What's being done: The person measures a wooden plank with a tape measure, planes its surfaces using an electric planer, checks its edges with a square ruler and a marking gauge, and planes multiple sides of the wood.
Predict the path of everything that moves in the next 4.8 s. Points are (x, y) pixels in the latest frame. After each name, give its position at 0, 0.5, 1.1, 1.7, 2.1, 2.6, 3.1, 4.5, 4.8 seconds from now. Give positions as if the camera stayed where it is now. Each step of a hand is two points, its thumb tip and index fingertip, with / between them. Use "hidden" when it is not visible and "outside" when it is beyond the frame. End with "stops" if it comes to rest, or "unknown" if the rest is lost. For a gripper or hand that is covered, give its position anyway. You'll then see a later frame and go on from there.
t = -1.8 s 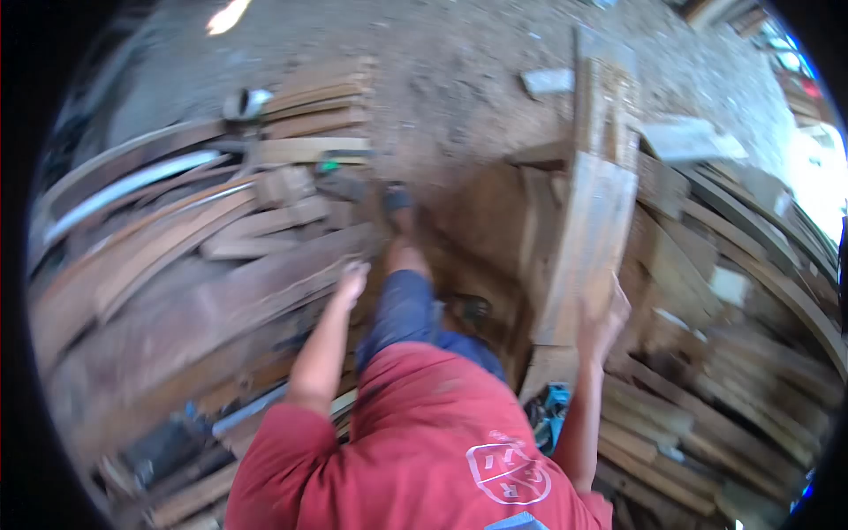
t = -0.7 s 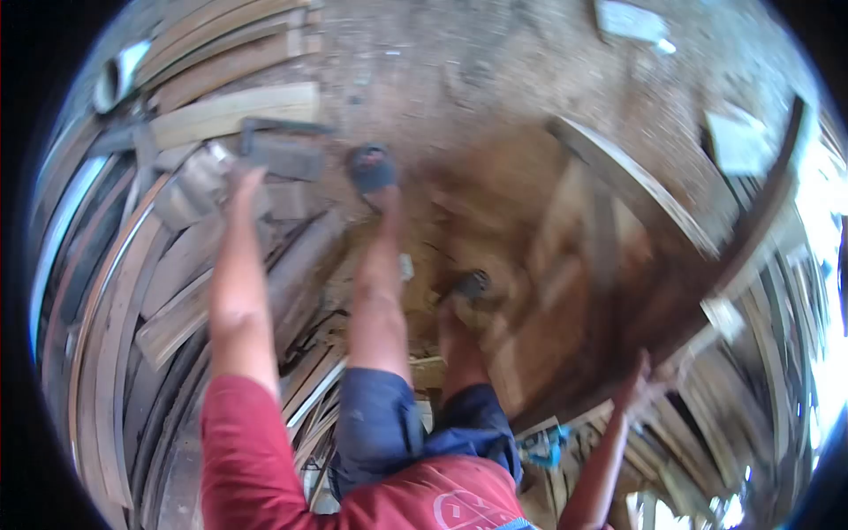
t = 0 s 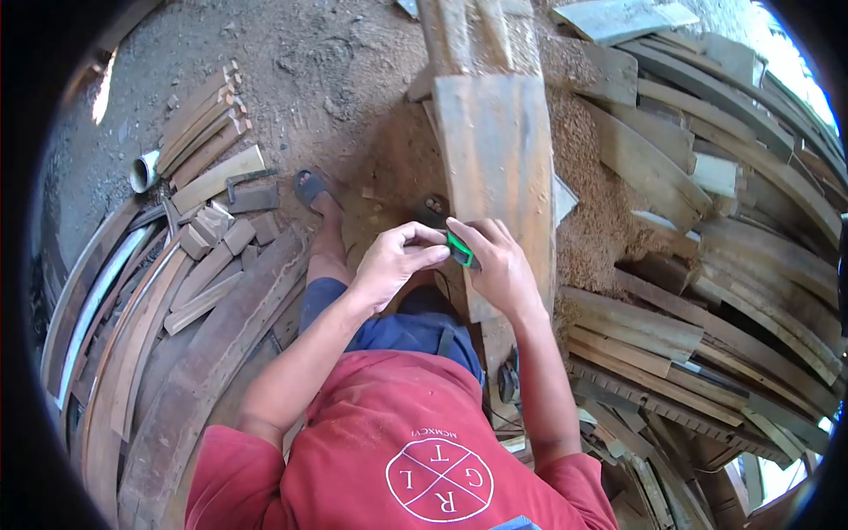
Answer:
green tape measure: (460, 249) (548, 225) (569, 213) (561, 224) (344, 248) (202, 217) (430, 302) hidden hidden
short wide wooden plank: (496, 185) (496, 185) (496, 185) (496, 185) (496, 185) (499, 184) (527, 282) (511, 228) (509, 230)
blue electric planer: (510, 380) (510, 380) (510, 380) (510, 380) (510, 380) (510, 380) (510, 380) (525, 375) (529, 375)
left hand: (440, 248)/(438, 232) (458, 230)/(448, 223) (459, 230)/(450, 226) (454, 235)/(448, 232) (341, 242)/(344, 239) (212, 216)/(201, 207) (442, 347)/(461, 315) (479, 320)/(512, 293) (465, 306)/(460, 270)
right hand: (463, 260)/(453, 220) (542, 232)/(544, 218) (569, 221)/(570, 207) (556, 236)/(561, 217) (354, 302)/(352, 248) (467, 281)/(498, 262) (427, 368)/(476, 341) (519, 402)/(529, 396) (522, 405)/(534, 394)

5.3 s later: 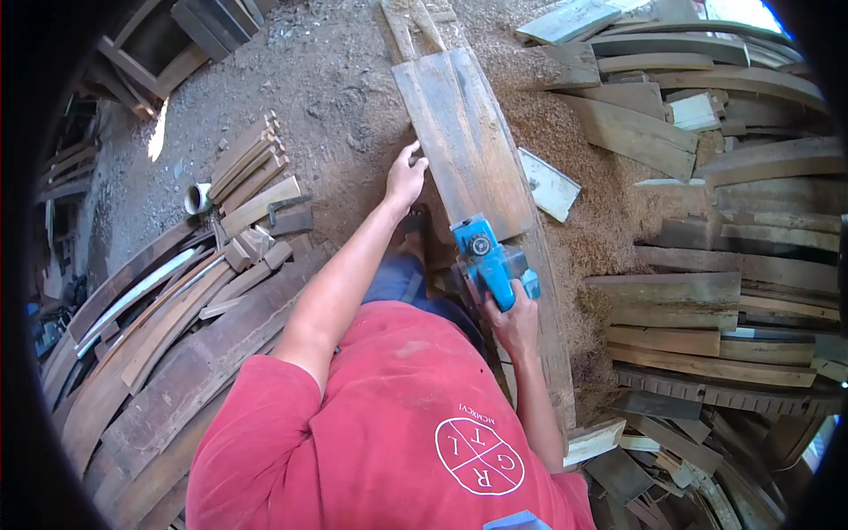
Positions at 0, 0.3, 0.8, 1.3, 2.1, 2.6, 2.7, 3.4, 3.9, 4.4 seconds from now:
short wide wooden plank: (464, 143) (440, 136) (440, 136) (440, 136) (440, 136) (440, 136) (440, 136) (444, 118) (447, 129) (449, 123)
blue electric planer: (493, 268) (485, 249) (460, 186) (423, 101) (507, 254) (467, 153) (456, 127) (500, 176) (489, 150) (467, 67)
left hand: (424, 164)/(417, 144) (403, 163)/(414, 145) (396, 188)/(409, 174) (436, 252)/(445, 245) (394, 247)/(403, 230) (411, 242)/(423, 227) (408, 240)/(420, 225) (436, 165)/(418, 143) stops
right hand: (488, 292)/(504, 288) (483, 272)/(498, 238) (458, 201)/(467, 166) (418, 94)/(427, 73) (510, 272)/(521, 244) (472, 156)/(478, 131) (461, 126)/(468, 105) (507, 180)/(516, 156) (496, 150)/(503, 130) (468, 50)/(481, 49)

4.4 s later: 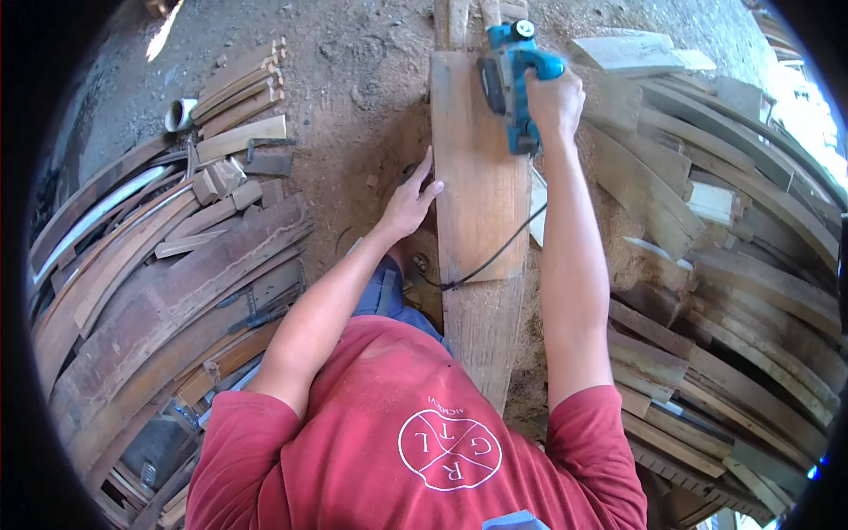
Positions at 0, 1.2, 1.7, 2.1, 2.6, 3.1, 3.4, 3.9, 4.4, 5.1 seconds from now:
short wide wooden plank: (480, 170) (505, 153) (509, 141) (500, 98) (490, 160) (493, 148) (486, 102) (490, 106) (490, 39) (492, 107)
blue electric planer: (517, 82) (529, 372) (510, 323) (516, 254) (504, 44) (508, 22) (510, 227) (509, 271) (507, 141) outside
left hand: (441, 184)/(428, 146) (520, 127)/(476, 63) (493, 88)/(486, 71) (452, 130)/(475, 100) (454, 143)/(475, 116) (454, 176)/(475, 142) (455, 204)/(475, 169) (453, 206)/(475, 166) (449, 214)/(472, 188) (434, 206)/(471, 181)
right hand: (530, 73)/(544, 75) (524, 388)/(531, 389) (509, 354)/(526, 344) (522, 288)/(548, 261) (532, 32)/(547, 26) (528, 4)/(535, 10) (527, 253)/(549, 228) (519, 306)/(543, 286) (534, 148)/(553, 127) outside

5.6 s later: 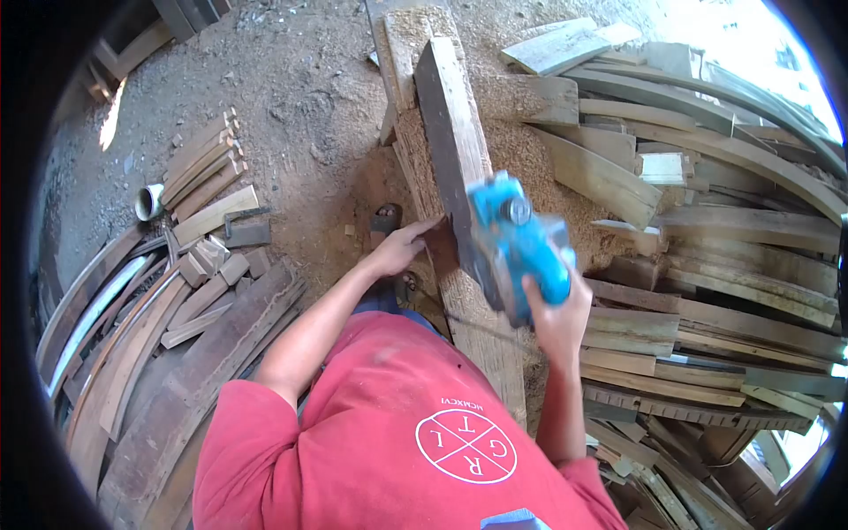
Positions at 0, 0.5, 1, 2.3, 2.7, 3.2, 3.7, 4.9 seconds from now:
short wide wooden plank: (454, 146) (459, 155) (456, 140) (463, 171) (461, 161) stops
blue electric planer: (517, 248) (507, 304) (499, 268) (456, 41) (549, 316) (502, 326) (502, 329) (511, 330)
left hand: (421, 244)/(436, 219) (431, 254)/(450, 216) (437, 252)/(450, 223) (424, 245)/(442, 222) (460, 202)/(441, 175) (497, 198)/(452, 163) (363, 255)/(350, 244) (235, 219)/(223, 222)
right hand: (527, 274)/(547, 241) (521, 342)/(534, 306) (520, 301)/(528, 265) (465, 23)/(481, 27) (557, 331)/(559, 330) (504, 345)/(508, 343) (515, 332)/(533, 324) (421, 154)/(455, 142)

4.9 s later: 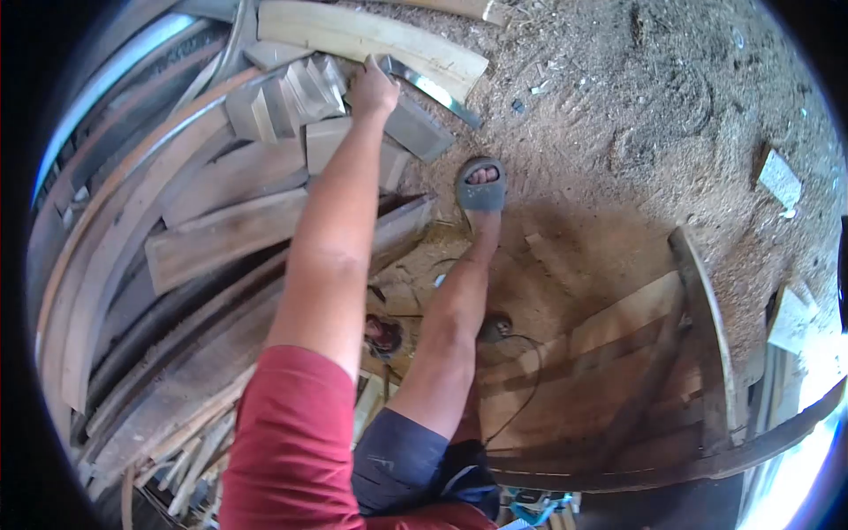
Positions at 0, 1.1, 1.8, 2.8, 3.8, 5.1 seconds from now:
short wide wooden plank: (662, 507) (674, 500) (656, 525) (638, 523) outside (626, 501)
metal try square: (419, 82) (567, 244) outside (613, 527) outside (682, 506)
left hand: (398, 80)/(368, 59) (522, 293)/(506, 280) outside outside outside outside
right hand: (655, 519)/(666, 521) (643, 528)/outside outside outside outside outside

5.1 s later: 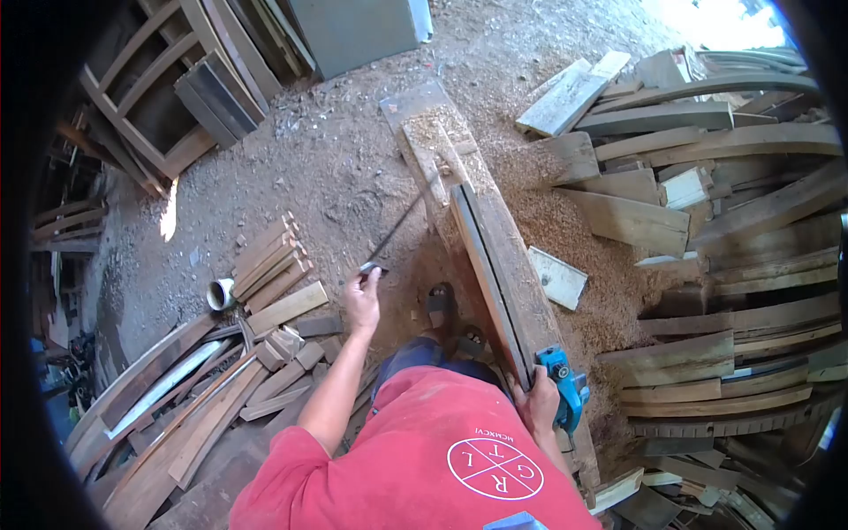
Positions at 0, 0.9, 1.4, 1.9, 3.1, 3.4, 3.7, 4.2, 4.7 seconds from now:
short wide wooden plank: (492, 285) (481, 264) stops
blue electric planer: (563, 387) (557, 384) (558, 399) (528, 365) (465, 211) (452, 181) (437, 148) (554, 305) (563, 392)
metal try square: (390, 238) (422, 281) (403, 288) (379, 282) (344, 259) (336, 260) (332, 257) (377, 246) (528, 310)
left hand: (377, 268)/(374, 267) (415, 327)/(416, 321) (403, 335)/(403, 330) (382, 326)/(382, 322) (357, 299)/(358, 296) (350, 300)/(351, 299) (344, 296)/(347, 296) (368, 291)/(367, 289) (495, 327)/(490, 323)
right hand: (516, 383)/(532, 374) (559, 396)/(578, 388) (561, 424)/(571, 414) (536, 386)/(548, 357) (475, 204)/(483, 184) (460, 165)/(466, 149) (441, 126)/(451, 117) (566, 308)/(570, 324) (563, 405)/(570, 406)

